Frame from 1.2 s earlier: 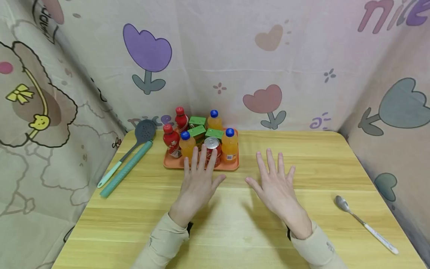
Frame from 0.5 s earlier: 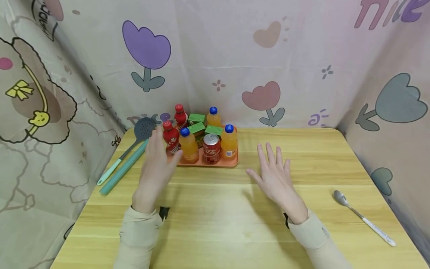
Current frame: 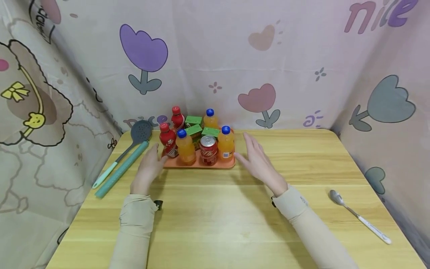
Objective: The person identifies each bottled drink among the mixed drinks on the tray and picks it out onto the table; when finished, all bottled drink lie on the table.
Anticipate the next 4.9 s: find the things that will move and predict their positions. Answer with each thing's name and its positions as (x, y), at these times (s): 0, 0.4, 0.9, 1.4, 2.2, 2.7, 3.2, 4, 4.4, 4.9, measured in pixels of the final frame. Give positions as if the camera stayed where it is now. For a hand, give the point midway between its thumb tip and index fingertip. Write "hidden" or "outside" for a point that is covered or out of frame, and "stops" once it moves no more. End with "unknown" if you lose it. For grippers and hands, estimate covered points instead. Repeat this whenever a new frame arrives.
orange drink bottle with blue cap: (226, 145) (226, 145) (226, 145) (226, 145) (227, 142) (236, 136) (244, 131) (251, 124) stops
right hand: (236, 142) (227, 134) (220, 133) (220, 134) (223, 131) (231, 126) (240, 120) (249, 113) stops

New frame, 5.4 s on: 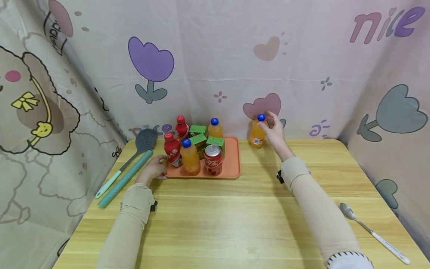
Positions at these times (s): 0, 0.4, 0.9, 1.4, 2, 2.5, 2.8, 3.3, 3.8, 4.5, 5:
orange drink bottle with blue cap: (215, 131) (215, 131) (215, 131) (215, 131) (215, 131) (215, 131) (215, 131) (216, 130) (224, 127) (233, 124) (239, 127)
right hand: (260, 116) (246, 115) (228, 120) (217, 124) (213, 125) (210, 125) (210, 126) (209, 126) (219, 121) (231, 114) (239, 115)

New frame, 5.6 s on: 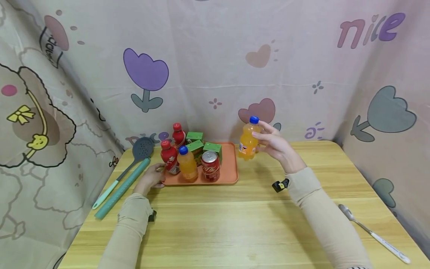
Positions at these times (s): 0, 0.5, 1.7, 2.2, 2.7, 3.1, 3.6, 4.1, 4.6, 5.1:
orange drink bottle with blue cap: (249, 139) (264, 142) (277, 137) stops
right hand: (249, 127) (265, 130) (276, 126) (276, 125) (277, 125) (278, 126) (283, 120) (253, 129) (231, 137) (214, 142)

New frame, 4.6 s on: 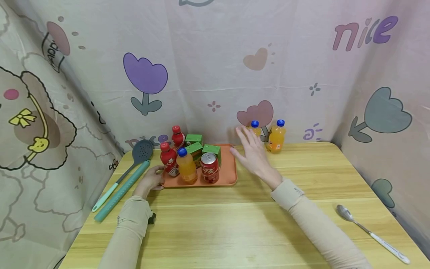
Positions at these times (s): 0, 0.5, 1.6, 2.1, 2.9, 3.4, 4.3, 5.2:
orange drink bottle with blue cap: (187, 167) (187, 167) (187, 167) (186, 166) (185, 167) (184, 160) (187, 158) (211, 158)
right hand: (229, 138) (212, 143) (179, 156) (177, 159) (176, 162) (173, 154) (177, 146) (207, 144)

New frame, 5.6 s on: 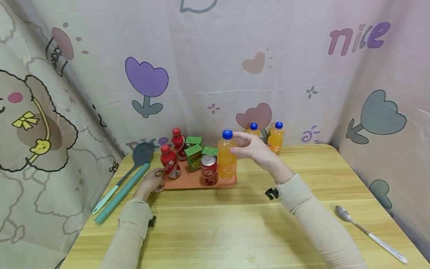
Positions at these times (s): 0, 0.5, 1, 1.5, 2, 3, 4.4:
orange drink bottle with blue cap: (227, 155) (244, 153) (262, 149) (278, 146) (289, 145) (294, 146) (295, 145)
right hand: (225, 143) (244, 141) (262, 137) (280, 135) (291, 133) (297, 134) (232, 136)

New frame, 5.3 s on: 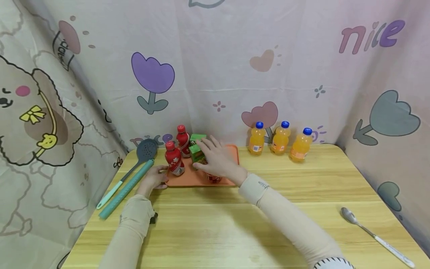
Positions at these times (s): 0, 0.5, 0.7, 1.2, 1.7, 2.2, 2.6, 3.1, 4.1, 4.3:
red drink bottle with red cap: (174, 159) (174, 159) (174, 159) (174, 159) (173, 158) (171, 160) (169, 156) (171, 155) (189, 159) (196, 160)
right hand: (189, 152) (174, 154) (170, 153) (166, 153) (166, 154) (163, 157) (162, 155) (163, 152) (185, 149) (193, 148)

